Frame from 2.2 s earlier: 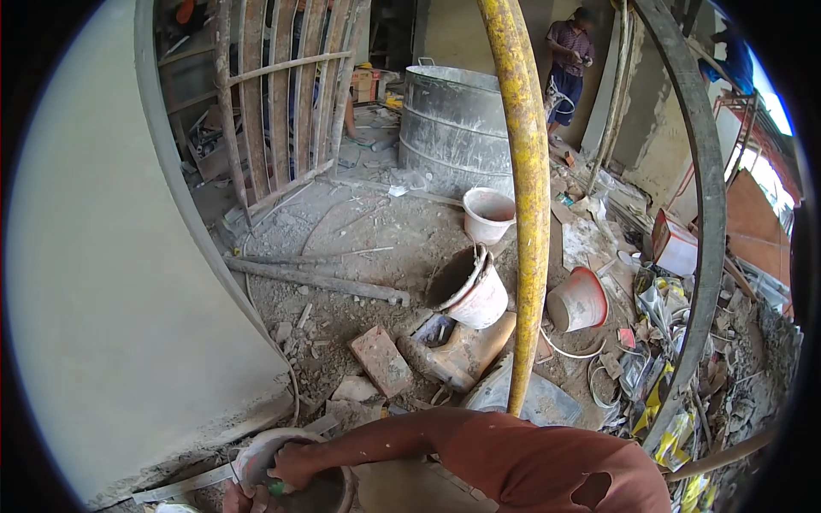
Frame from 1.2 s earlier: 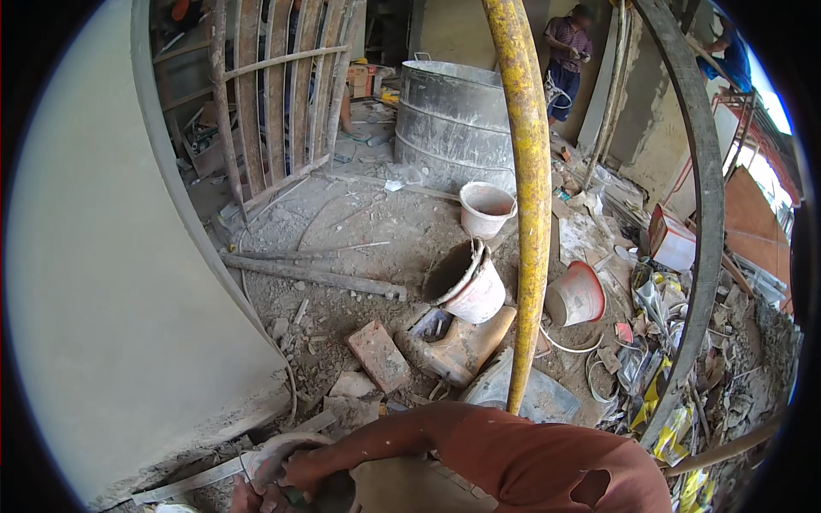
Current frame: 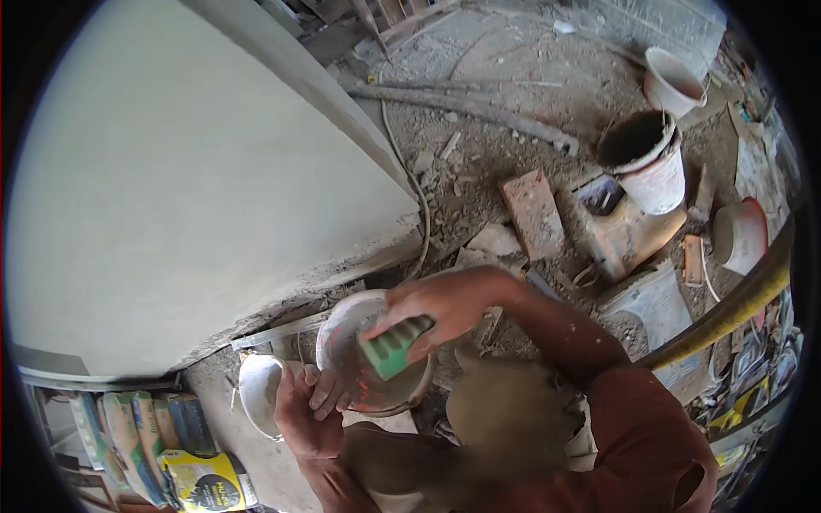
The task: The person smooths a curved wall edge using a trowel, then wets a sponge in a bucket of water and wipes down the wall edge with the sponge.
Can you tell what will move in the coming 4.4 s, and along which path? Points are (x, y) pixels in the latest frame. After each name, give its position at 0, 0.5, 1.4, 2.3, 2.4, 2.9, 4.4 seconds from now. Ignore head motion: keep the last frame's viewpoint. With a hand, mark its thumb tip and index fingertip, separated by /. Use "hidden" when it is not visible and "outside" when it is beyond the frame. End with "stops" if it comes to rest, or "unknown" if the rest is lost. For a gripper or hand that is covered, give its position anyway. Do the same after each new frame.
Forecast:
green sponge: (395, 344) (461, 190) (418, 185) (416, 184) (398, 174) (394, 166) (371, 98)
cement-coated orange water bucket with wire handle: (375, 353) (378, 362) (375, 364) (376, 362) (373, 364) stops
left hand: (282, 362)/(314, 378) (268, 380)/(298, 396) (262, 384)/(291, 400) (268, 381)/(294, 398) (267, 382)/(293, 399) (267, 384)/(293, 401) (284, 370)/(309, 388)
right hand: (419, 358)/(370, 331) (468, 193)/(476, 158) (426, 210)/(415, 169) (425, 207)/(414, 165) (416, 203)/(403, 158) (413, 197)/(402, 152) (383, 114)/(379, 57)

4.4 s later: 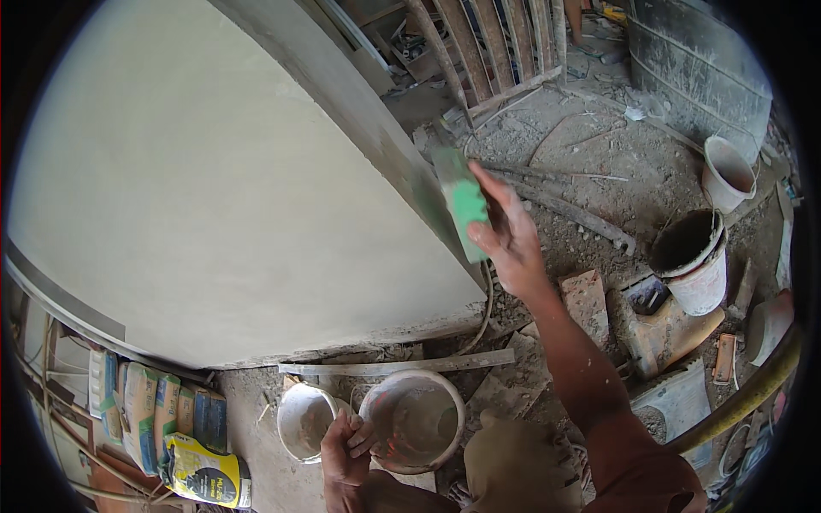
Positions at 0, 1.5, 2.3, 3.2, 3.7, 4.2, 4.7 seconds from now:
green sponge: (462, 203) (437, 206) (515, 299) (429, 198) (493, 278) (483, 271) (508, 274)
left hand: (336, 406)/(355, 426) (336, 410)/(351, 432) (333, 414)/(350, 432) (326, 416)/(346, 433) (324, 416)/(342, 436) stops
right hand: (470, 220)/(472, 164) (453, 243)/(451, 185) (518, 309)/(520, 275) (439, 233)/(441, 171) (498, 299)/(500, 263) (492, 294)/(493, 260) (510, 290)/(512, 260)

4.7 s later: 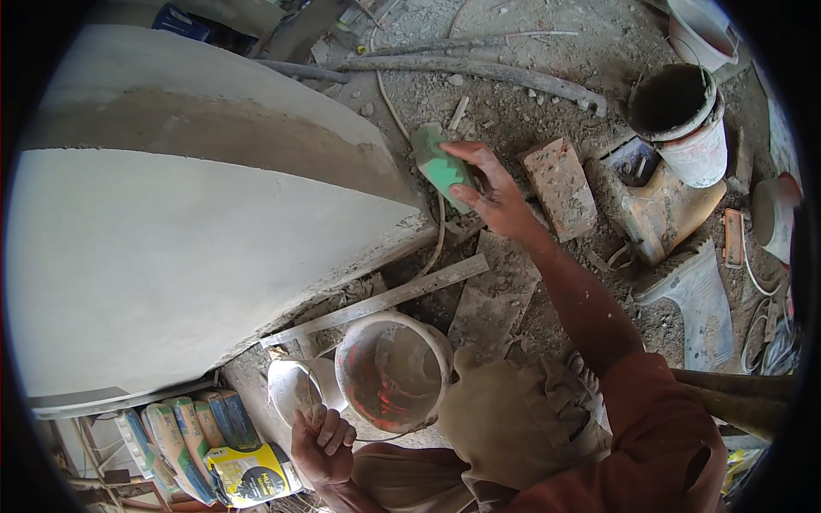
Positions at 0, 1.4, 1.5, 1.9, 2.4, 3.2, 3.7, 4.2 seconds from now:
green sponge: (443, 167) (109, 61) (331, 120) (387, 307) (327, 263) hidden (81, 74) (93, 70)
cement-coated orange water bucket with wire handle: (394, 372) (380, 389) (379, 395) (361, 401) (387, 395) (376, 387) (379, 391) (370, 387)
left hand: (290, 407)/(314, 423) (307, 393)/(329, 409) (310, 393)/(332, 410) (298, 398)/(324, 405) (305, 387)/(333, 404) (298, 381)/(318, 395) stops

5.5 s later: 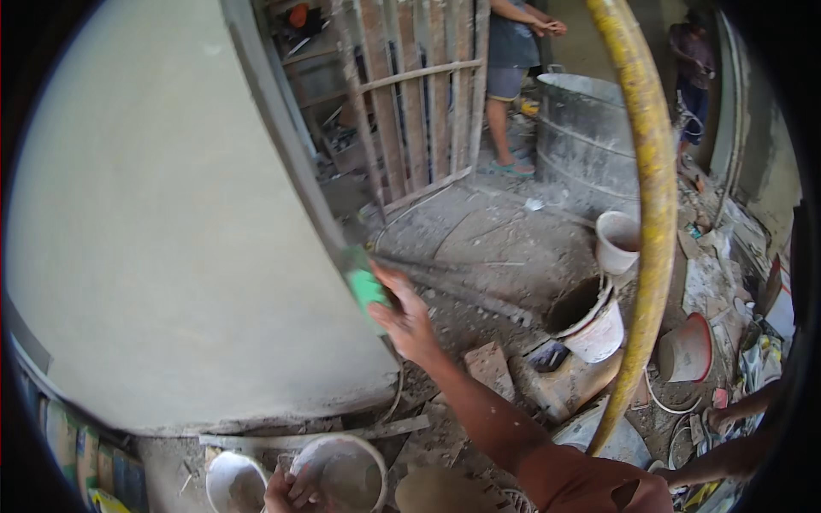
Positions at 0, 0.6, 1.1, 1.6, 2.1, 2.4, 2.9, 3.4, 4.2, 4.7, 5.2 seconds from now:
green sponge: (366, 289) (377, 296) (352, 256) (368, 305) (412, 356) (360, 272) (388, 300) (299, 89) (455, 311) (233, 458) (136, 418)
cement-coated orange water bucket with wire handle: (337, 477) (339, 480) (341, 476) (344, 479) (344, 475) (341, 482) (338, 474) (330, 468) (193, 502) hidden hidden
left hand: (273, 462)/(287, 475) (277, 466)/(291, 485) (271, 468)/(286, 484) (267, 471)/(284, 487) (263, 471)/(281, 488) (277, 469)/(291, 484) (281, 457)/(293, 471) (292, 451)/(306, 453) (167, 471)/(161, 502) unknown
right hand: (372, 299)/(373, 260) (377, 303)/(382, 259) (362, 280)/(363, 231) (385, 332)/(385, 292) (418, 368)/(420, 339) (369, 298)/(372, 247) (387, 302)/(390, 267) (298, 133)/(319, 73) (452, 311)/(460, 285) outside/(231, 477) (160, 476)/(133, 420)

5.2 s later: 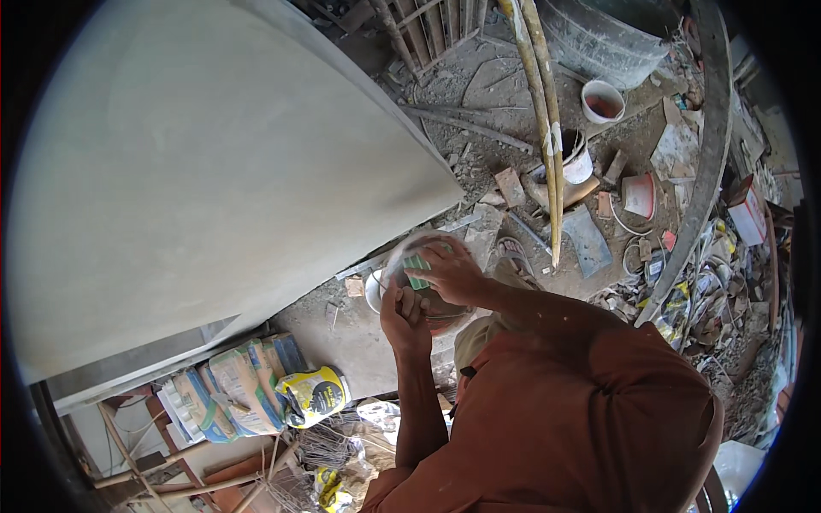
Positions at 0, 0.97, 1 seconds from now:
green sponge: (416, 268) (446, 162) (444, 161)
cement-coated orange water bucket with wire handle: (431, 282) (430, 309) (431, 310)
left hand: (391, 279)/(400, 296) (375, 335)/(385, 356) (377, 336)/(387, 357)
right hand: (433, 279)/(416, 269) (458, 175)/(449, 143) (456, 176)/(447, 144)

